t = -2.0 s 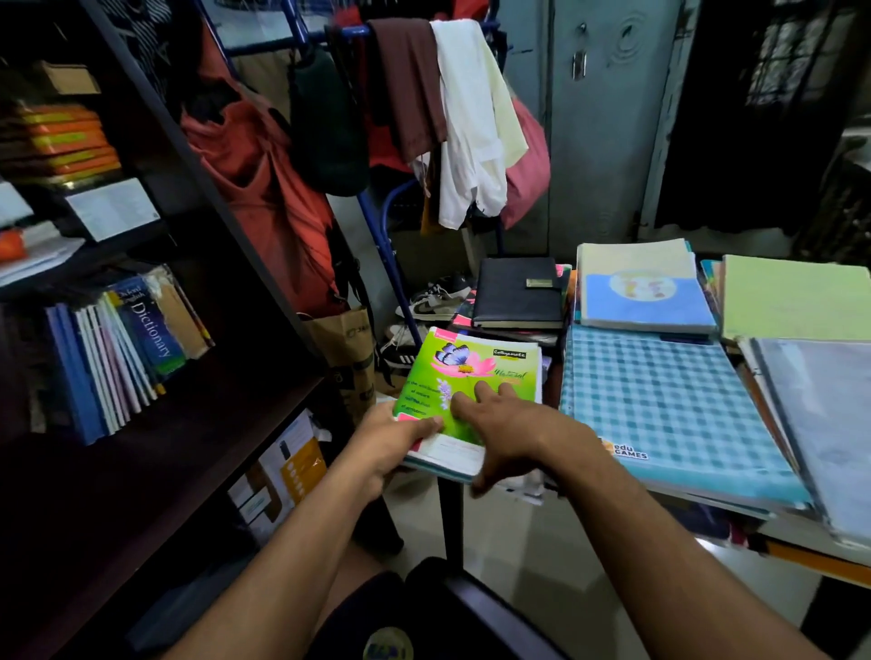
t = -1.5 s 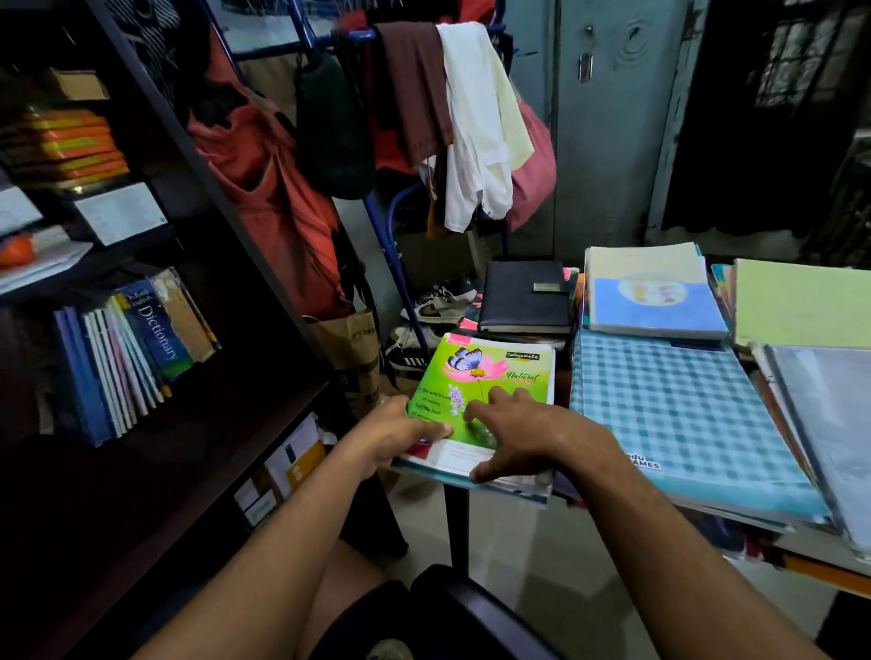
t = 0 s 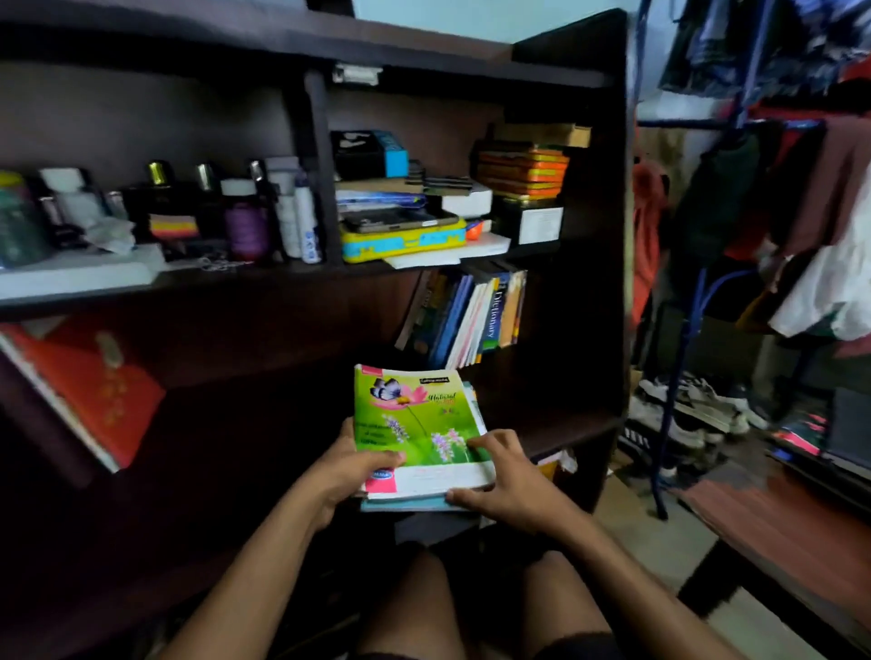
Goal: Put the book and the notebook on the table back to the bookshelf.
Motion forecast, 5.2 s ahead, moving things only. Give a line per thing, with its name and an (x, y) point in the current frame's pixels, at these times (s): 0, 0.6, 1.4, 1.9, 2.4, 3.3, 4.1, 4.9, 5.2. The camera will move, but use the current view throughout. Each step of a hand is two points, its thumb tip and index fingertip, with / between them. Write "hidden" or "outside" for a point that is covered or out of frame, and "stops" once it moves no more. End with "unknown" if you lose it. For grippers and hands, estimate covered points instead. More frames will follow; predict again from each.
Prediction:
green butterfly notebook: (419, 431) (293, 369) (118, 414) (100, 380) (112, 372) (76, 390) stops
teal checkered notebook: (415, 502) (417, 452) (417, 452) (417, 452) (417, 452) (365, 426) (156, 385) (102, 376) (114, 383)
left hand: (405, 460)/(384, 430) (266, 429)/(241, 395) (126, 448)/(112, 455) (142, 418)/(85, 406) (155, 435)/(114, 431) (331, 445)/(306, 431) (147, 459)/(133, 443) (142, 475)/(146, 460) (178, 476)/(184, 472)
right hand: (450, 497)/(471, 445) (347, 438)/(376, 367) (182, 566)/(203, 484) (162, 576)/(201, 486) (170, 562)/(202, 486) (356, 545)/(364, 480) (142, 494)/(162, 423) (149, 458)/(166, 416) (318, 469)/(334, 426)

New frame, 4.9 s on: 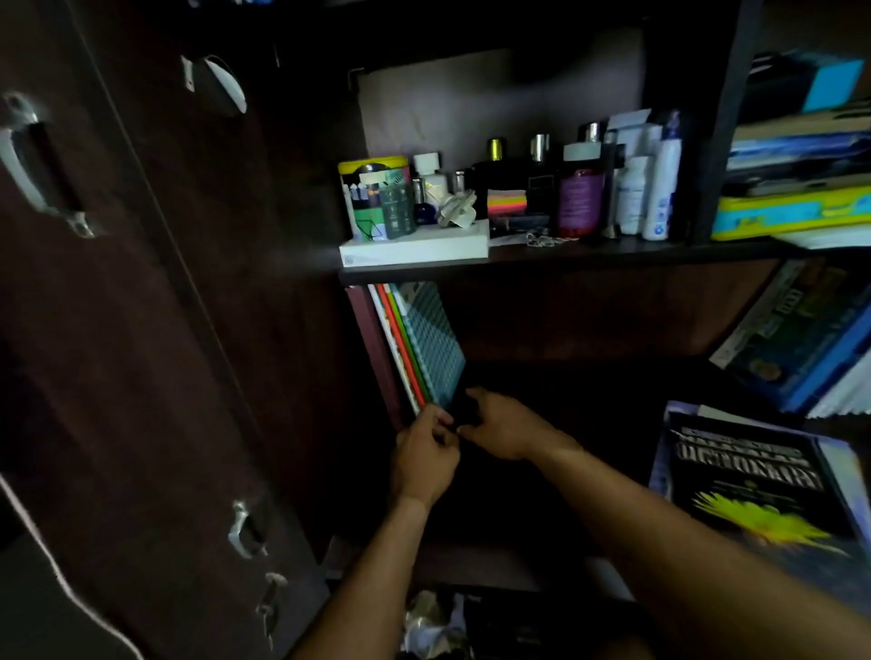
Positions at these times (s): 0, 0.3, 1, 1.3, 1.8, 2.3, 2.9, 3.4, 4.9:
purple checkered notebook: (663, 465) (663, 465) (663, 465) (663, 465) (640, 487) (590, 473) (463, 389) (443, 349) (440, 338)
yellow notebook: hidden hidden hidden hidden outside outside outside outside (458, 394)
black book with yellow flower: (755, 510) (759, 488) (748, 495) (629, 459) (754, 490) (821, 490) stops
left hand: (446, 441)/(452, 429) (476, 453)/(480, 451) (634, 474)/(633, 467) (632, 471)/(590, 457) (654, 484)/(633, 467) (550, 460)/(526, 440) (478, 454)/(456, 400) (448, 417)/(444, 378) (462, 406)/(443, 373)
right hand: (455, 428)/(466, 390) (638, 508)/(655, 456) (807, 512)/(866, 521) (692, 503)/(725, 496) (867, 531)/outside (676, 506)/(687, 451) (464, 485)/(479, 390) (443, 408)/(448, 352) (489, 461)/(474, 398)

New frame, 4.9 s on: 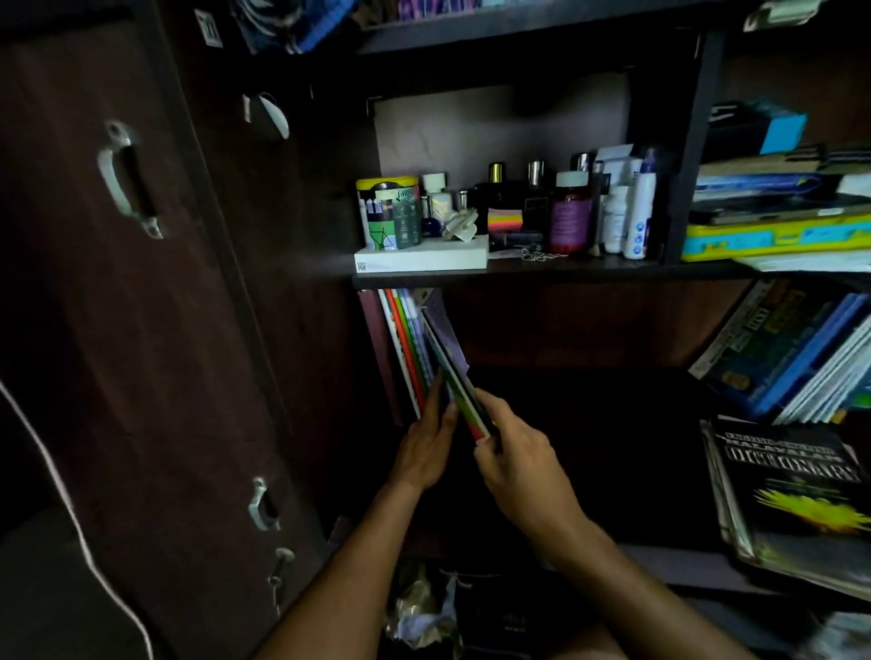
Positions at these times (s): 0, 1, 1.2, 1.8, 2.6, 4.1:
purple checkered notebook: (438, 337) (489, 361) stops
yellow notebook: (456, 374) (437, 337) (438, 333) (442, 347) stops
black book with yellow flower: (803, 506) (803, 506) (803, 506) (803, 506) (614, 459) (771, 370)
left hand: (456, 398)/(440, 369) (449, 422)/(423, 360) (458, 434)/(446, 371) (498, 449)/(507, 439) (617, 440)/(592, 429) (684, 422)/(690, 394)
right hand: (480, 443)/(468, 388) (435, 395)/(435, 365) (436, 386)/(439, 352) (700, 497)/(705, 459) (672, 487)/(694, 444) (778, 416)/(788, 386)

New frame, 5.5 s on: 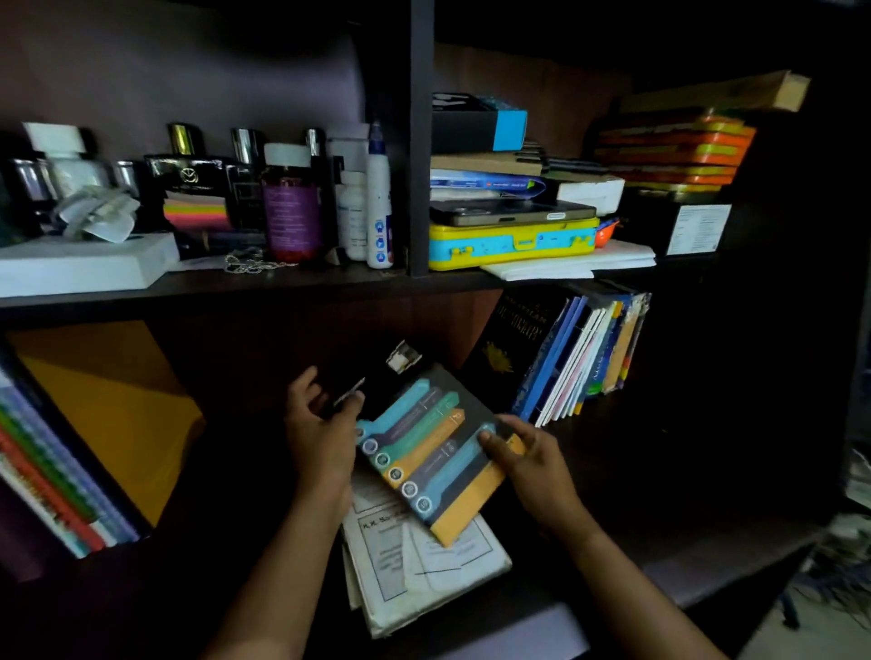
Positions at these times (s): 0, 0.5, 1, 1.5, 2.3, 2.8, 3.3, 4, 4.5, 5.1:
black and orange book with colored stripes: (425, 446) (463, 371) (524, 348) (561, 321) stops
worn white book with torn pages: (422, 558) (422, 558) (422, 558) (422, 558) (449, 523) (505, 438) (512, 371) (513, 353) (500, 355) (536, 344)
cream booklet with tree logo: hidden hidden hidden hidden (434, 506) (434, 506) (434, 506) (434, 506) (434, 502) (443, 465)
left hand: (358, 393)/(324, 367) (458, 432)/(453, 395) (480, 481)/(473, 466) (433, 450)/(423, 429) (418, 436)/(398, 398) (458, 446)/(462, 408) (408, 437)/(385, 397) (423, 449)/(376, 408) (424, 449)/(380, 412) (414, 406)/(358, 352)
right hand: (484, 434)/(481, 425) (448, 456)/(454, 422) (514, 381)/(527, 365) (496, 426)/(490, 415) (440, 455)/(449, 450) (516, 396)/(520, 392) (509, 373)/(511, 377) (514, 348)/(540, 347) (493, 365)/(537, 329) (454, 434)/(449, 426)

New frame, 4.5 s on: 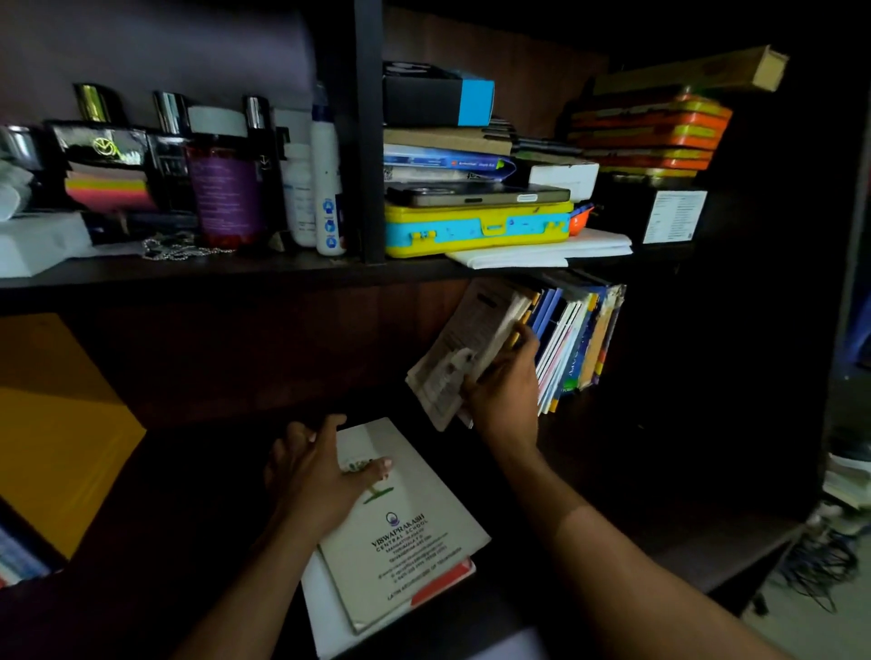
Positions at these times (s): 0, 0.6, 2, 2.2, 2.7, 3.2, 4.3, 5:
worn white book with torn pages: (467, 351) (505, 339) (505, 339) (505, 339) (505, 339) hidden hidden hidden
cream booklet with tree logo: (392, 520) (404, 476) (471, 348) (478, 342) (478, 342) (478, 342) (478, 342) hidden
white and red Akira booklet: (401, 601) (401, 601) (402, 518) (403, 497) (400, 396) (517, 345) (504, 337) hidden
left hand: (389, 455)/(341, 415) (374, 409)/(310, 351) (395, 451)/(372, 407) (389, 426)/(356, 379) (377, 407)/(346, 377) (517, 387)/(487, 343) (502, 395)/(467, 373) outside
right hand: (462, 362)/(508, 323) (418, 440)/(414, 431) (441, 392)/(456, 427) (424, 432)/(419, 449) (465, 416)/(475, 403) (514, 403)/(507, 383) (556, 415)/(561, 380) unknown

